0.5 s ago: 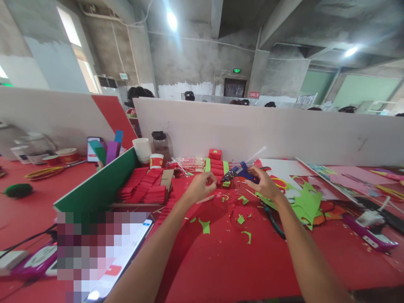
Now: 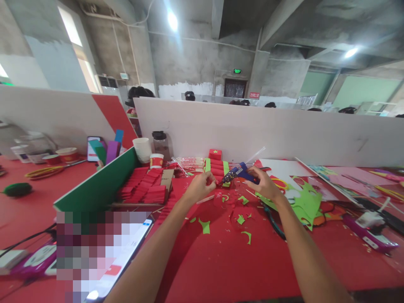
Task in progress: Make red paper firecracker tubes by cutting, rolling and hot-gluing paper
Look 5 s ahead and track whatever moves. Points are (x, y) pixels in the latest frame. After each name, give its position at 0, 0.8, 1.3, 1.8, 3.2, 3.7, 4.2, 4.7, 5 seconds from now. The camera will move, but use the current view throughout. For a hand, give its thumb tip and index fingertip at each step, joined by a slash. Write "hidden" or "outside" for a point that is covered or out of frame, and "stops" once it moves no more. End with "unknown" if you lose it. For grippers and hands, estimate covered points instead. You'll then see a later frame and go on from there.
blue hot glue gun: (240, 172) (240, 171) (241, 171) (242, 172) (241, 171) (243, 170) stops
left hand: (213, 184)/(215, 184) (214, 191)/(216, 192) (215, 191)/(217, 192) (218, 186)/(219, 188) (223, 181)/(219, 185) (220, 182)/(219, 185) (221, 207)/(220, 206) (224, 185)/(225, 189) (225, 184)/(227, 189)
right hand: (246, 182)/(244, 174) (246, 181)/(246, 173) (248, 181)/(247, 173) (249, 182)/(248, 174) (247, 181)/(247, 173) (249, 180)/(249, 173) stops

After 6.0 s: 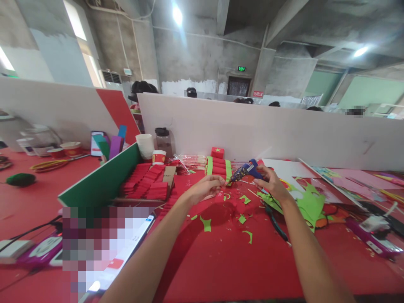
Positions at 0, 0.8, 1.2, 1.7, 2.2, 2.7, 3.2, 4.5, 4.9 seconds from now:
blue hot glue gun: (248, 169) (247, 170) (247, 170) (252, 171) (253, 173) (250, 166) hidden (242, 177) (242, 177)
left hand: (225, 185)/(224, 185) (223, 184)/(222, 186) (222, 185)/(222, 186) (216, 178)/(215, 181) (214, 178)/(213, 182) (213, 177)/(212, 180) (213, 176)/(213, 180) stops
right hand: (254, 180)/(254, 172) (253, 180)/(253, 172) (253, 180)/(252, 172) (256, 182)/(254, 172) (248, 179)/(249, 186) (250, 182)/(249, 185) unknown

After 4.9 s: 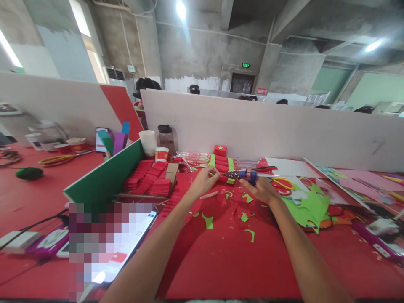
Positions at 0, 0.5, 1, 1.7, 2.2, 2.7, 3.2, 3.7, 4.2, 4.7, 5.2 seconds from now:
blue hot glue gun: (246, 176) (246, 176) (246, 176) (246, 176) (246, 176) (248, 176) (255, 170) (254, 168) (262, 172) (256, 176) (253, 188)
left hand: (219, 176)/(218, 179) (219, 175)/(218, 179) (219, 175)/(218, 179) (219, 175)/(218, 179) (219, 175)/(218, 179) (218, 174)/(216, 179) (218, 174)/(216, 178) (219, 174)/(218, 178) (216, 170)/(215, 173) stops
right hand: (242, 181)/(242, 178) (242, 181)/(242, 180) (242, 181)/(243, 181) (243, 180)/(243, 181) (242, 181)/(243, 181) (243, 181)/(244, 183) (250, 175)/(248, 183) (249, 175)/(248, 183) (255, 181)/(251, 183) (257, 186)/(259, 186) (255, 197)/(260, 193)

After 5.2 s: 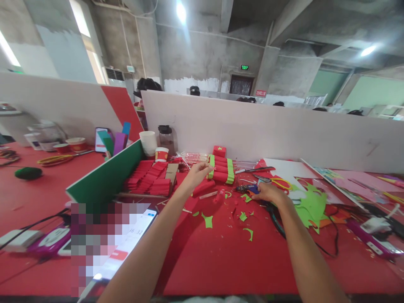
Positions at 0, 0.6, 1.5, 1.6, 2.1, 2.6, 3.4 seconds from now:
red paper tube with green end cap: (204, 188) (204, 188) (199, 188) (199, 188) (228, 182) (236, 175) (234, 178)
left hand: (213, 168)/(212, 173) (201, 159)/(200, 163) (199, 159)/(197, 162) (199, 158)/(197, 162) (204, 160)/(202, 164) (212, 168)/(212, 171) (213, 169)/(214, 171)
right hand: (253, 197)/(258, 194) (207, 192)/(205, 186) (200, 196)/(200, 191) (202, 194)/(200, 189) (222, 191)/(225, 190) (234, 176)/(231, 178) (228, 187)/(226, 176)

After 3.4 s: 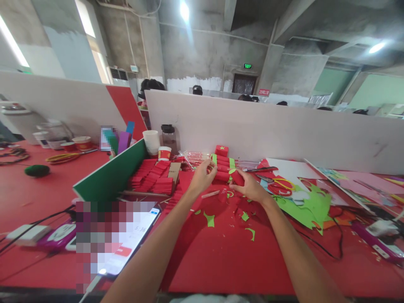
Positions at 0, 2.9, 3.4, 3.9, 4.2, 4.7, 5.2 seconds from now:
left hand: (216, 169)/(216, 170) (222, 175)/(224, 177) (224, 176)/(226, 178) (224, 177)/(226, 177) (223, 177)/(228, 175) (226, 184)/(233, 175) (228, 190)/(239, 182)
right hand: (230, 186)/(228, 175) (230, 181)/(226, 180) (230, 180)/(228, 186) (232, 180)/(225, 179) (233, 180)/(226, 177) (229, 183)/(234, 182) (234, 184)/(238, 186)

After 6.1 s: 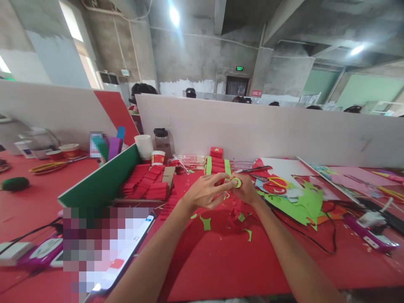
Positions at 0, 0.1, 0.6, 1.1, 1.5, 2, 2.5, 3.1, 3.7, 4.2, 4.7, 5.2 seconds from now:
red paper tube with green end cap: (237, 183) (237, 183) (236, 182) (236, 183) (234, 183) (236, 181) (234, 182) (230, 187) (228, 189) (229, 188) (229, 186) (232, 180)
left hand: (222, 192)/(236, 184) (222, 192)/(235, 185) (221, 192)/(235, 184) (223, 191)/(237, 181) (222, 182)/(228, 171) (211, 173)/(213, 175) (213, 173)/(210, 181) (230, 185)/(228, 185) (230, 184)/(229, 187) (230, 186)/(229, 187) (232, 186)/(231, 184) (221, 171)/(226, 176)
right hand: (227, 186)/(233, 187) (226, 186)/(232, 187) (226, 185)/(233, 187) (228, 185)/(233, 188) (226, 187)/(232, 189) (226, 185)/(236, 188) (226, 185)/(235, 188) (224, 190)/(223, 188) (224, 193)/(223, 192) (224, 193)/(222, 191) (223, 190)/(220, 187) (226, 183)/(230, 185)

